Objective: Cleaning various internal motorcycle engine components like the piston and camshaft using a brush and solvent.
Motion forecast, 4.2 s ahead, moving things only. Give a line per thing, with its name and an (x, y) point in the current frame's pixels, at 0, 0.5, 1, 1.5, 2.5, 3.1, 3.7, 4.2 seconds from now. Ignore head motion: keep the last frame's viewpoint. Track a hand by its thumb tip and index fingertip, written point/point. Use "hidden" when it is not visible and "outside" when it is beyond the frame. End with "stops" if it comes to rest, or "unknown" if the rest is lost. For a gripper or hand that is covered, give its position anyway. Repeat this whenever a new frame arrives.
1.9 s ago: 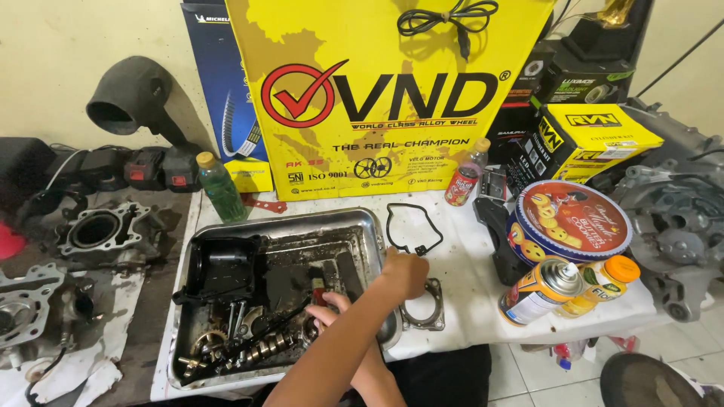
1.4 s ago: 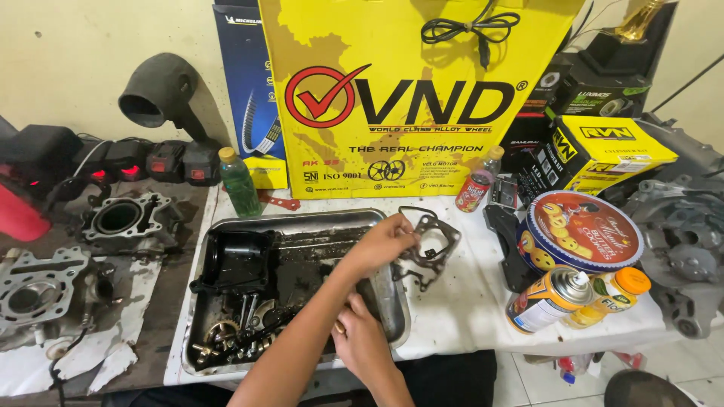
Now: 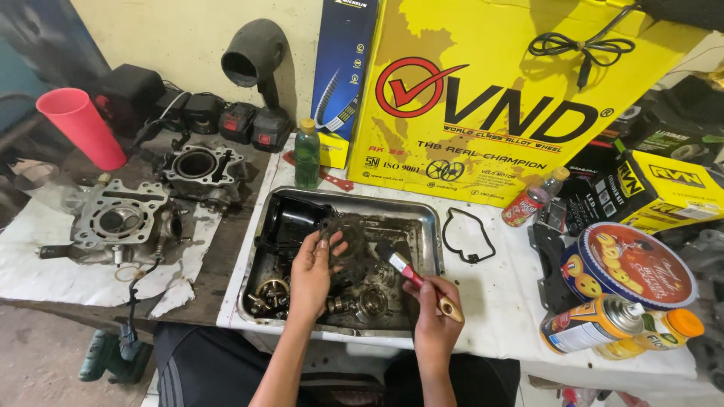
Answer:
red-handled paintbrush: (416, 279) (400, 281) (359, 269) (419, 265) (397, 289) (401, 274) stops
metal cylinder gasket: (345, 246) (346, 249) (322, 240) (355, 251) (368, 257) stops
left hand: (324, 244)/(332, 232) (326, 245)/(332, 233) (297, 237)/(306, 223) (343, 244)/(344, 225) (364, 282)/(354, 243) stops
right hand: (423, 287)/(422, 277) (404, 287)/(404, 277) (350, 276)/(350, 263) (421, 270)/(422, 263) (393, 298)/(388, 285) (398, 284)/(397, 272) (398, 284)/(399, 271) (393, 285)/(392, 273)

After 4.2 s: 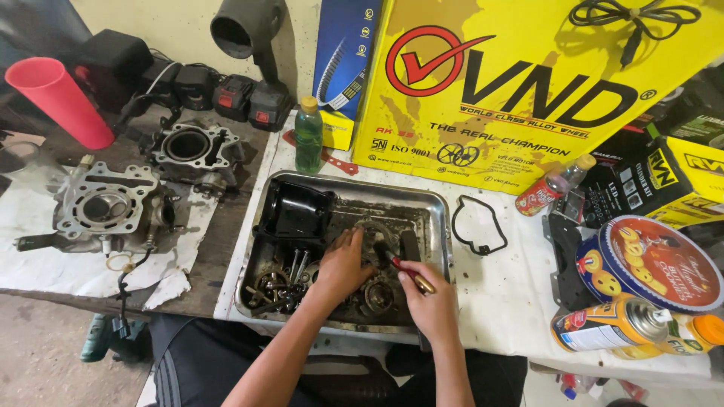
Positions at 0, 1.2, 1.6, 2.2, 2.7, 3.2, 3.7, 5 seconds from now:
red-handled paintbrush: (404, 268) (411, 267) (411, 267) (412, 268) (414, 269) (433, 258) (434, 259) (430, 246)
long flat dark metal blade: (411, 251) (411, 251) (411, 251) (411, 251) (411, 251) (411, 251) (411, 251) (387, 236)
left hand: (368, 269)/(357, 229) (344, 278)/(348, 271) (345, 284)/(348, 276) (371, 271)/(353, 238) (357, 269)/(356, 235) (354, 271)/(349, 240) (357, 268)/(351, 237) (366, 261)/(352, 226)
right hand: (401, 278)/(400, 265) (409, 279)/(411, 265) (407, 278)/(410, 265) (409, 280)/(412, 265) (408, 280)/(411, 265) (423, 269)/(427, 255) (433, 291)/(436, 274) (400, 275)/(401, 257)

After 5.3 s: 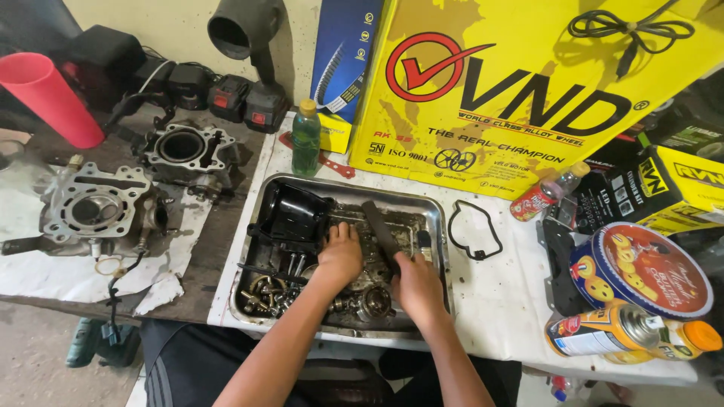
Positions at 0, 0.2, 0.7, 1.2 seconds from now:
left hand: (357, 261)/(348, 229) (352, 259)/(346, 228) (344, 254)/(349, 228) (377, 258)/(353, 231)
right hand: (397, 280)/(397, 263) (402, 285)/(398, 266) (408, 290)/(403, 271) (406, 293)/(403, 274)

